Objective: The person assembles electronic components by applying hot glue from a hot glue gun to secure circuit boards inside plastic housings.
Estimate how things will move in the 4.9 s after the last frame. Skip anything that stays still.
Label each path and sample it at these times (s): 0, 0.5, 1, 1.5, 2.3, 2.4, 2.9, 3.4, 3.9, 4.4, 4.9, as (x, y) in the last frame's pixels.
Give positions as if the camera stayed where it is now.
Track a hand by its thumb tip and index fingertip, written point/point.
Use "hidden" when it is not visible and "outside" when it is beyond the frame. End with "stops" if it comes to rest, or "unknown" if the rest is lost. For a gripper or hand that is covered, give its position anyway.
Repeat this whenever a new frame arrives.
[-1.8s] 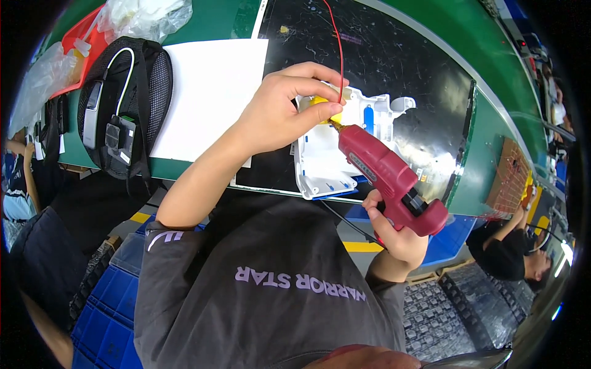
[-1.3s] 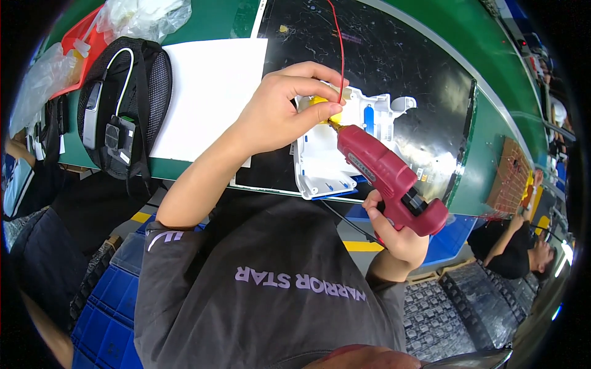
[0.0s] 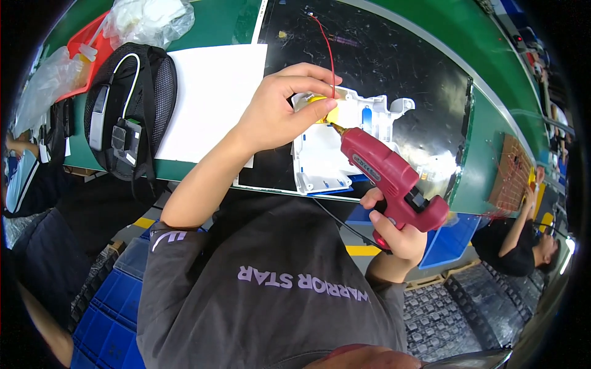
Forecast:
red hot glue gun: (390, 175) (388, 173) (389, 165) (388, 163) (475, 259) (469, 246) (451, 252) (411, 181) (397, 162) (394, 161) (395, 154)
white and blue plastic housing with yellow part and red wire: (342, 141) (343, 144) (346, 141) (359, 154) (378, 220) (382, 221) (402, 155) outside outside outside hidden
left hand: (332, 106)/(333, 99) (329, 101)/(333, 93) (315, 84)/(321, 66) (310, 95)/(308, 73) (309, 96)/(313, 78) (308, 93)/(312, 75) (301, 50)/(307, 31) outside outside outside (286, 65)/(290, 56)
right hand: (373, 215)/(377, 198) (372, 215)/(375, 197) (373, 209)/(377, 188) (372, 204)/(376, 184) (424, 280)/(442, 261) (422, 273)/(439, 252) (415, 276)/(429, 262) (387, 219)/(391, 194) (377, 201)/(381, 177) (373, 198)/(377, 176) (373, 191)/(379, 170)

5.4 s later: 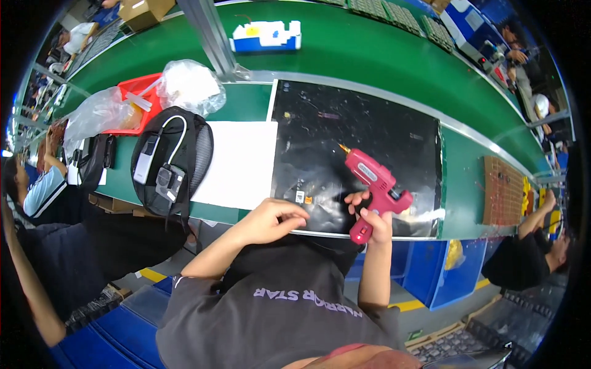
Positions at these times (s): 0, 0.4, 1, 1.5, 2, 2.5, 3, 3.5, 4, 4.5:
red hot glue gun: (377, 181) (380, 188) (384, 191) (383, 188) (381, 186) (375, 187) stops
left hand: (301, 221)/(305, 217) (295, 178)/(301, 161) (315, 225)/(316, 228) (314, 271)/(317, 268) (266, 247)/(261, 250) (239, 236)/(237, 239) (238, 231)/(236, 232) stops
right hand: (363, 212)/(365, 194) (366, 221)/(366, 202) (370, 225)/(371, 205) (370, 220)/(372, 200) (369, 218)/(371, 199) (363, 218)/(365, 199) stops

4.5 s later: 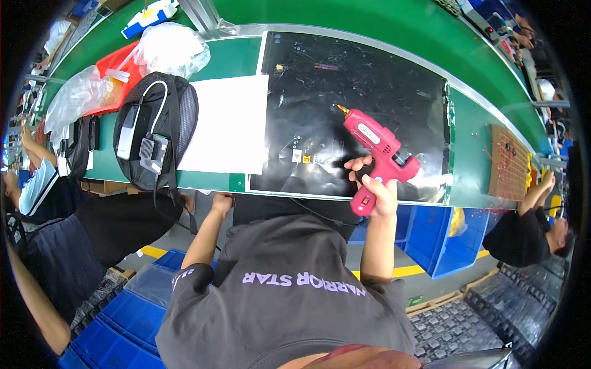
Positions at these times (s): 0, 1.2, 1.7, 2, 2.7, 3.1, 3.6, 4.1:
left hand: (229, 197)/(233, 195) (230, 183)/(242, 187) (219, 182)/(217, 178) (220, 183)/(221, 185) (222, 175)/(236, 177) (225, 174)/(232, 172) (236, 185)/(236, 174) (221, 170)/(227, 172)
right hand: (365, 179)/(367, 160) (362, 177)/(365, 161) (356, 177)/(357, 159) (353, 176)/(354, 159) stops

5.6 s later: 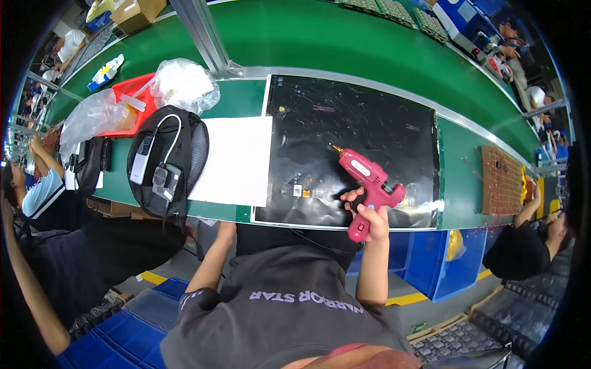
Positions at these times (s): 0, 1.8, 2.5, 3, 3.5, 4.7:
left hand: (232, 209)/(232, 207) (280, 109)/(281, 107) (282, 108)/(282, 107) (283, 102)/(282, 102) (285, 109)/(284, 106) (279, 123)/(281, 116)

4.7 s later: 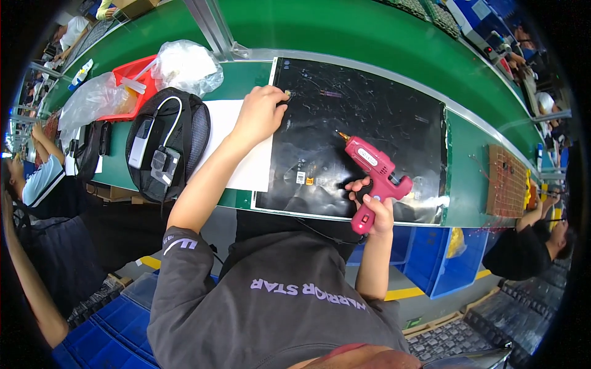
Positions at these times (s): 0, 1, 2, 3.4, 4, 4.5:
red hot glue gun: (377, 167) (380, 171) (376, 164) (377, 119) (372, 119) (366, 121)
left hand: (282, 106)/(284, 99) (307, 146)/(313, 134) (300, 149)/(304, 142) (305, 151)/(310, 141) stops
right hand: (364, 198)/(364, 181) (368, 196)/(369, 178) (358, 189)/(361, 171) (369, 143)/(366, 127) (362, 144)/(358, 128) (351, 154)/(350, 126)

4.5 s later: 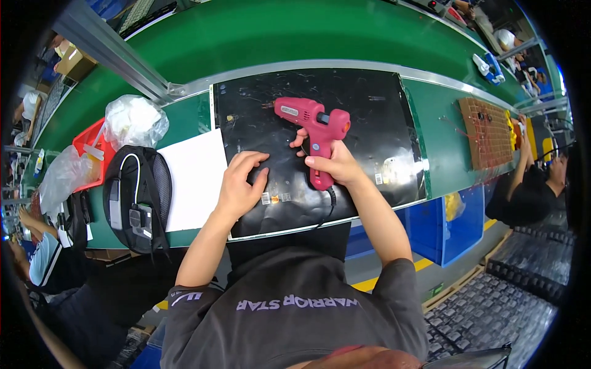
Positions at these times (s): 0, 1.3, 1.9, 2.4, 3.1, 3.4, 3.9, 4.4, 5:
red hot glue gun: (314, 122) (323, 119) (327, 114) (334, 114) (331, 111) (330, 112) (328, 111) (325, 114) (322, 117)
left hand: (265, 172)/(266, 157) (273, 171)/(272, 157) (278, 174)/(278, 160) (277, 177)/(277, 161) (265, 167)/(264, 152) (263, 165)/(262, 151) (263, 165)/(263, 152) (263, 165)/(263, 153) (259, 168)/(260, 154)
right hand: (308, 160)/(300, 132) (311, 156)/(310, 127) (321, 152)/(317, 121) (329, 151)/(323, 122) (322, 146)/(320, 123) (323, 144)/(318, 123) (320, 139)/(316, 121) unknown

